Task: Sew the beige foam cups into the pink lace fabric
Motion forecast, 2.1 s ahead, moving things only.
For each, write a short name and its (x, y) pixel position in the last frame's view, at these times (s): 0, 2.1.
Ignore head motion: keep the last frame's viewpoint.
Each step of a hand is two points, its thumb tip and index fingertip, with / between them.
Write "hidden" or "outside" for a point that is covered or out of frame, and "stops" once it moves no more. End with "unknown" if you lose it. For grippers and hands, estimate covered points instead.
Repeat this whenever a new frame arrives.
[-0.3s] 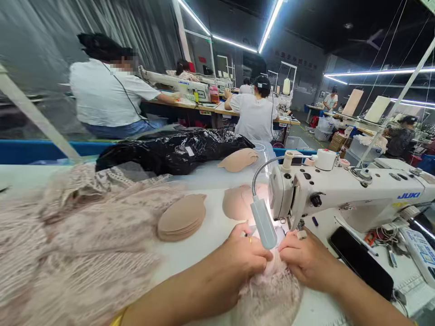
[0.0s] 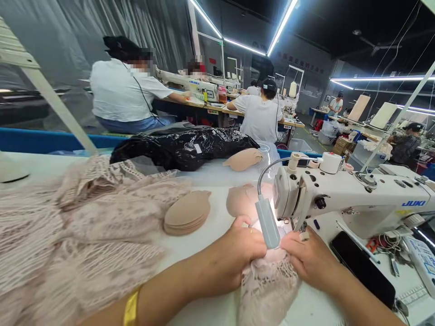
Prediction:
pink lace piece with foam cup: (269, 285) (263, 255)
left hand: (243, 267)/(251, 273) (245, 262)/(259, 263)
right hand: (295, 250)/(284, 254) (287, 246)/(279, 253)

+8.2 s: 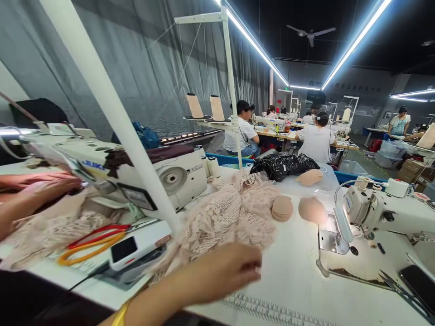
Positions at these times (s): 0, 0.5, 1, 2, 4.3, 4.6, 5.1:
pink lace piece: hidden hidden (300, 277) hidden (312, 277) (312, 284) (322, 265)
dark metal scissors: (402, 292) (402, 292) (383, 275) (400, 277) stops

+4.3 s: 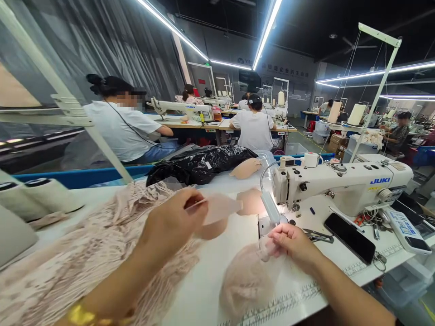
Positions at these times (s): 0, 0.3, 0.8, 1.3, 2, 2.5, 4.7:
pink lace piece: (250, 279) (247, 289) (250, 267) (227, 237) (227, 242) (231, 239) (246, 283)
beige foam cup: hidden (244, 255) (246, 258) hidden hidden hidden (264, 288)
right hand: (271, 233)/(269, 239) (271, 237)/(267, 243) (272, 241)/(260, 247) (275, 244)/(268, 254) (283, 247)/(277, 257) (287, 240)/(279, 243) (273, 289)/(279, 247)

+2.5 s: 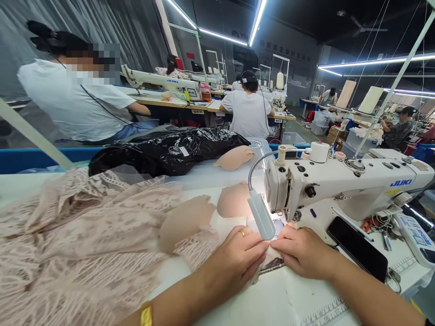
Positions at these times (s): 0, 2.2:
pink lace piece: (211, 251) (226, 322)
right hand: (283, 249)/(273, 253) outside/(273, 262)

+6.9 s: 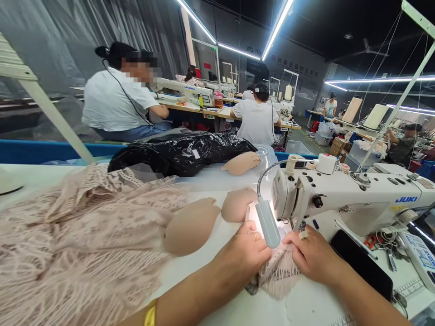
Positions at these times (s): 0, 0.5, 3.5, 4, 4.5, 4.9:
pink lace piece: (277, 267) (275, 258) (272, 250) (261, 238) (259, 252) (261, 243)
right hand: (297, 248)/(286, 248) (295, 244)/(286, 245) (298, 242)/(287, 242) (293, 260)/(292, 272) (290, 252)/(284, 258) (291, 249)/(281, 254)

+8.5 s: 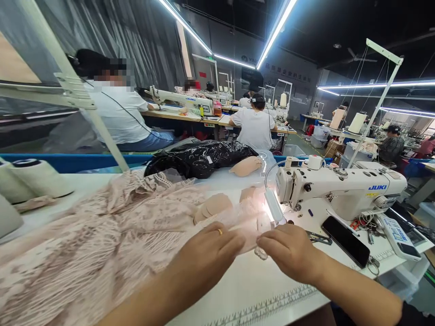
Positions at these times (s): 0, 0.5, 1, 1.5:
pink lace piece: (241, 226) (252, 232) stops
left hand: (235, 251)/(233, 261) (253, 246)/(257, 257) (260, 244)/(262, 255) (269, 234)/(274, 238)
right hand: (267, 244)/(258, 256) (281, 239)/(273, 250) (284, 238)/(276, 245) (286, 237)/(277, 240)

